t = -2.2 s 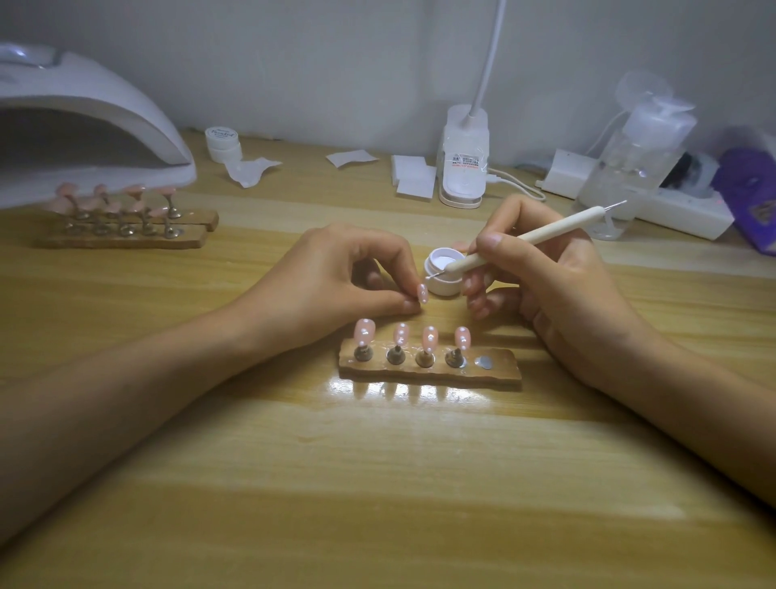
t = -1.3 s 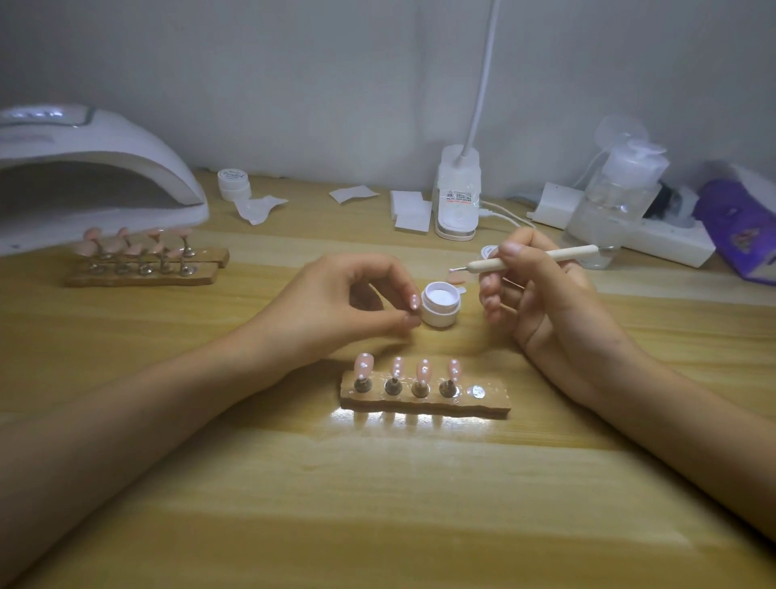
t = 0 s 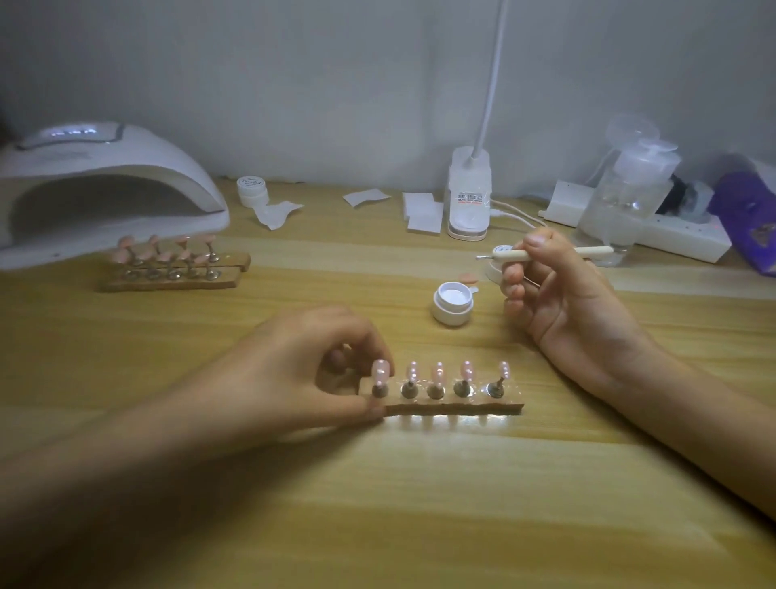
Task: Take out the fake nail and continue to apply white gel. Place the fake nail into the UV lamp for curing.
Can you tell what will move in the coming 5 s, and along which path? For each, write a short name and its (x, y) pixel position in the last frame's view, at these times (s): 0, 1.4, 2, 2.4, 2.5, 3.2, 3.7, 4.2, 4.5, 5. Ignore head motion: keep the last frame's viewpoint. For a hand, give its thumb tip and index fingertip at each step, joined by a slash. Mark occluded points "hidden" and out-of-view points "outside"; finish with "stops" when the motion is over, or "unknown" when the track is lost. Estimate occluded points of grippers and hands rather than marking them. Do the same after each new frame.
white dotting pen: (552, 254) (547, 255) (549, 255) (570, 224) (567, 213) (335, 320) (327, 338) (311, 341) (321, 341) (488, 394)
small pink fake nail on metal peg: (503, 374) (508, 391) (499, 382) (499, 382) (499, 382) (499, 382) (499, 382) (499, 382) (508, 375) outside
wooden holder with dotted nails: (441, 395) (442, 394) (443, 397) (438, 399) (438, 399) (438, 399) (438, 399) (438, 399) (440, 400) outside
left hand: (391, 422)/(397, 375) (387, 417)/(381, 383) (385, 410)/(385, 384) (381, 401)/(384, 351) (361, 346)/(370, 335) (313, 263)/(324, 302) (321, 295)/(313, 297) (324, 288)/(343, 315) (328, 288)/(355, 316) (505, 338)/(495, 372)
right hand: (527, 236)/(535, 248) (517, 237)/(526, 246) (519, 236)/(530, 248) (531, 215)/(539, 232) (503, 219)/(523, 224) (340, 237)/(334, 277) (341, 265)/(320, 302) (535, 384)/(499, 354) (493, 406)/(479, 376) outside

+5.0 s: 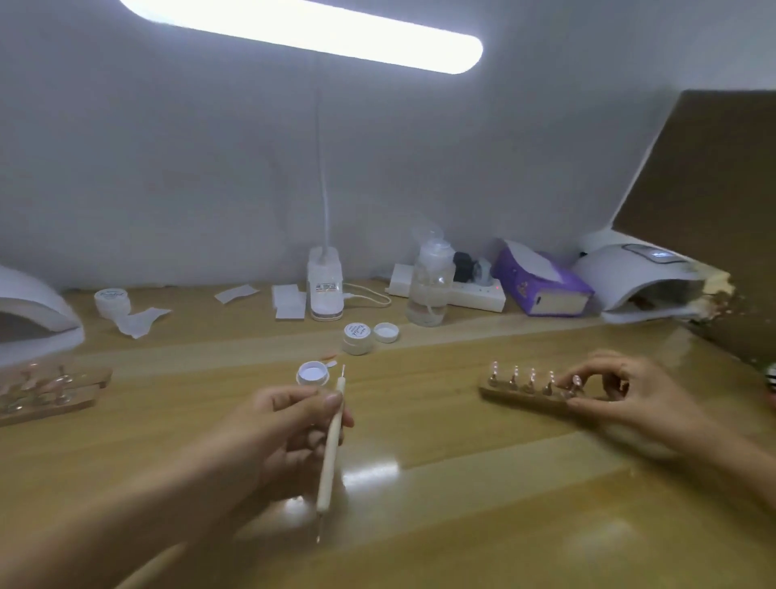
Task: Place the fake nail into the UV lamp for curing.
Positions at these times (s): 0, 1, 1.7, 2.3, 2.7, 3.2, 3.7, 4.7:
white dotting pen: (332, 447) (547, 349) stops
small pink fake nail on metal peg: (576, 384) (642, 361) (642, 361) (642, 361) (642, 361) (642, 361) (642, 361) (671, 330)
wooden holder with dotted nails: (533, 396) (608, 347) (608, 347) (608, 347) (608, 347) (608, 347) (608, 347) (637, 323)
wooden holder with fake nails: hidden hidden (672, 331) (689, 332) (683, 323) (683, 314) hidden hidden
left hand: (336, 401)/(340, 429) (553, 320)/(551, 345) (559, 325)/(556, 347) stops
right hand: (560, 412)/(549, 388) (638, 308)/(650, 307) (656, 333)/(676, 346) (675, 343)/(681, 358) (656, 330)/(673, 349) (656, 319)/(667, 341) (680, 324)/(678, 332) (670, 349)/(671, 335)

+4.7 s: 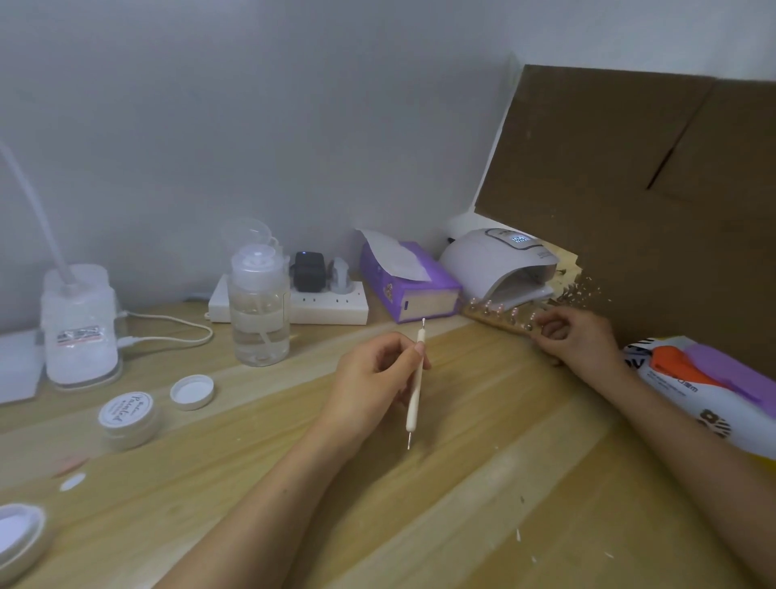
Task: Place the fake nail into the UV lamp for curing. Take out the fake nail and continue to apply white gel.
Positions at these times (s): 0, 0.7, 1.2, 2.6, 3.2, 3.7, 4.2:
white dotting pen: (416, 380) (418, 382) (420, 383) (315, 359) outside outside outside
wooden holder with dotted nails: (503, 323) (524, 302) (516, 296) (516, 296) hidden hidden hidden
left hand: (420, 343)/(425, 369) (425, 345)/(429, 373) (424, 347)/(430, 373) (273, 304)/(301, 337) unknown
right hand: (533, 339)/(533, 325) (523, 310)/(539, 325) (541, 274)/(551, 266) (294, 371)/(278, 363) outside outside outside

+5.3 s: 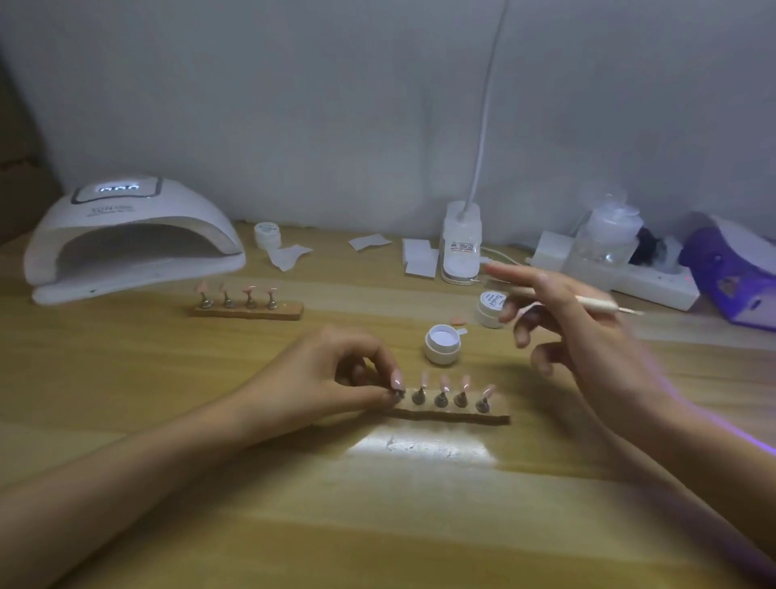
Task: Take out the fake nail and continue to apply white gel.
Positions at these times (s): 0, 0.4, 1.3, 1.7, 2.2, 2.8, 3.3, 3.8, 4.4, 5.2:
white dotting pen: (564, 300) (518, 295) (511, 301) (524, 295) (536, 291) (512, 315) (496, 325) stops
wooden holder with plain pink nails: (443, 407) (440, 403) (440, 403) (442, 417) (443, 428) stops
large pink fake nail on metal peg: (398, 383) (384, 330) (424, 353) (430, 387) (428, 360) (418, 363) stops
left hand: (399, 401)/(398, 391) (397, 342)/(392, 344) (426, 358)/(424, 356) (430, 391)/(429, 387) (429, 374)/(428, 371) (424, 373)/(421, 367) (425, 375)/(426, 370) stops
right hand: (536, 281)/(493, 272) (481, 283)/(499, 303) (473, 292)/(495, 310) (495, 276)/(510, 301) (502, 271)/(512, 291) (474, 307)/(495, 325) (456, 320)/(476, 332) (449, 324)/(470, 338) (449, 324)/(469, 338) (454, 320)/(475, 335)

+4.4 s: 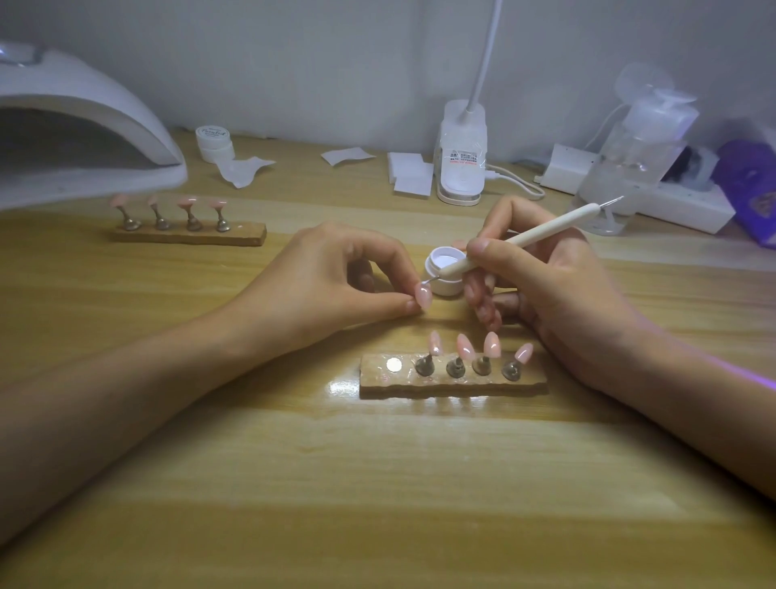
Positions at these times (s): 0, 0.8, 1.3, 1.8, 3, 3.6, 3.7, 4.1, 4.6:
right hand: (461, 241)/(489, 257) (471, 234)/(499, 251) (471, 235)/(500, 252) (463, 248)/(489, 261) (470, 244)/(495, 260) (460, 259)/(487, 272) (458, 260)/(485, 272) (458, 259)/(484, 271) (475, 241)/(502, 256)

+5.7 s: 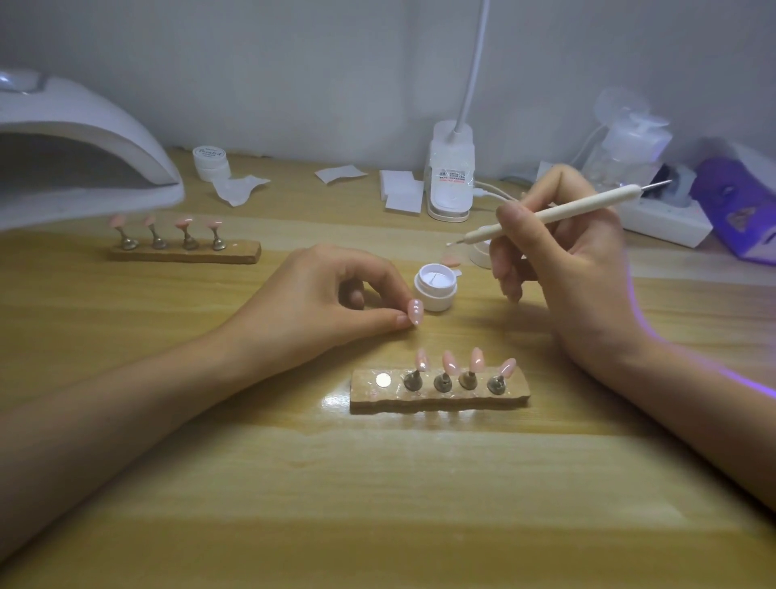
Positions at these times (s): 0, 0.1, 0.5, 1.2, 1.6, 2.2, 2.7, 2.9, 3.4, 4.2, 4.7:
white dotting pen: (553, 214) (556, 209) (547, 209) (523, 251) (508, 260) (506, 261) (511, 258) (518, 255) (517, 255) (506, 259) (515, 253)
right hand: (496, 203)/(523, 224) (501, 193)/(526, 216) (490, 198)/(503, 225) (465, 249)/(489, 269) (446, 267)/(473, 281) (440, 272)/(466, 285) (450, 264)/(475, 280) (457, 257)/(481, 275) (455, 257)/(478, 273) (445, 265)/(464, 280) (454, 254)/(475, 273)

